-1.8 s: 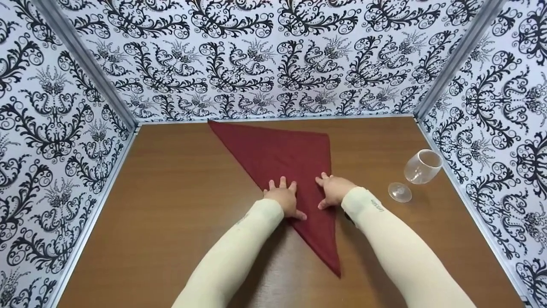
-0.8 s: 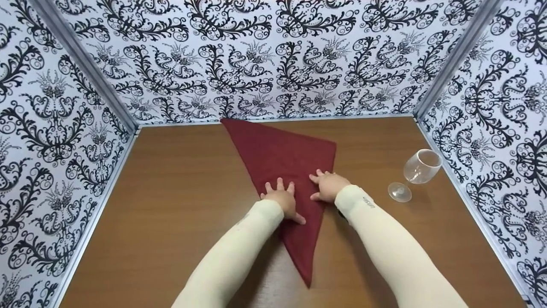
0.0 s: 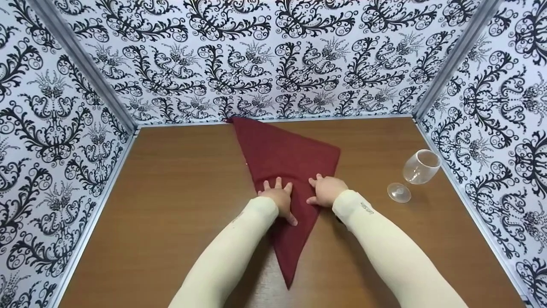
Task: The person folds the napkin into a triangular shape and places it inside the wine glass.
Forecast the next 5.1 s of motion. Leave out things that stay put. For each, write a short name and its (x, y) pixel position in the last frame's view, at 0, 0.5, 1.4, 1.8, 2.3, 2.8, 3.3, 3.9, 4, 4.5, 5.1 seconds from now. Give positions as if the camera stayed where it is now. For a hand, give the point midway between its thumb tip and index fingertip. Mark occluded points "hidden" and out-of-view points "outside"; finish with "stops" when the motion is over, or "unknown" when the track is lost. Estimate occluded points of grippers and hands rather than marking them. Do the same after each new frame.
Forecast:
left hand: (296, 205) (293, 197) (289, 197) (287, 197) (293, 195) (290, 196) stops
right hand: (310, 193) (311, 182) (313, 189) (313, 191) (315, 183) (315, 189) (314, 191) (314, 188) (314, 186) (313, 190) (312, 193)

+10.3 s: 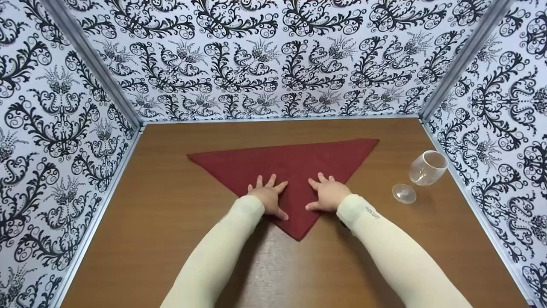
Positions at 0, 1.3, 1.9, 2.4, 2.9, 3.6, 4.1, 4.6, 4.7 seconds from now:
left hand: (290, 202) (284, 233) (288, 236) (291, 230) stops
right hand: (309, 196) (306, 242) (303, 234) stops

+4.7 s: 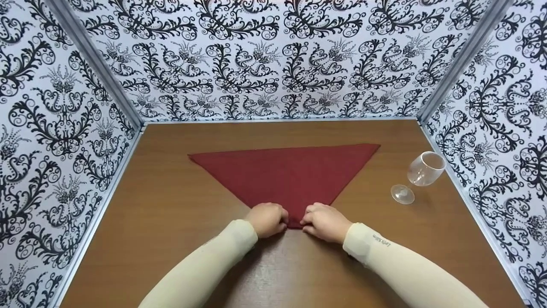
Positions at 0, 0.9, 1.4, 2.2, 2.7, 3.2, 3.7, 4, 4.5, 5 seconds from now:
left hand: (287, 228) (285, 221) (286, 224) (284, 222) (282, 215) (285, 216) (285, 221) (285, 220) (282, 216) (282, 212)
right hand: (304, 231) (306, 222) (304, 223) (305, 222) (309, 217) (306, 216) (304, 219) (304, 218) (306, 216) (308, 213)

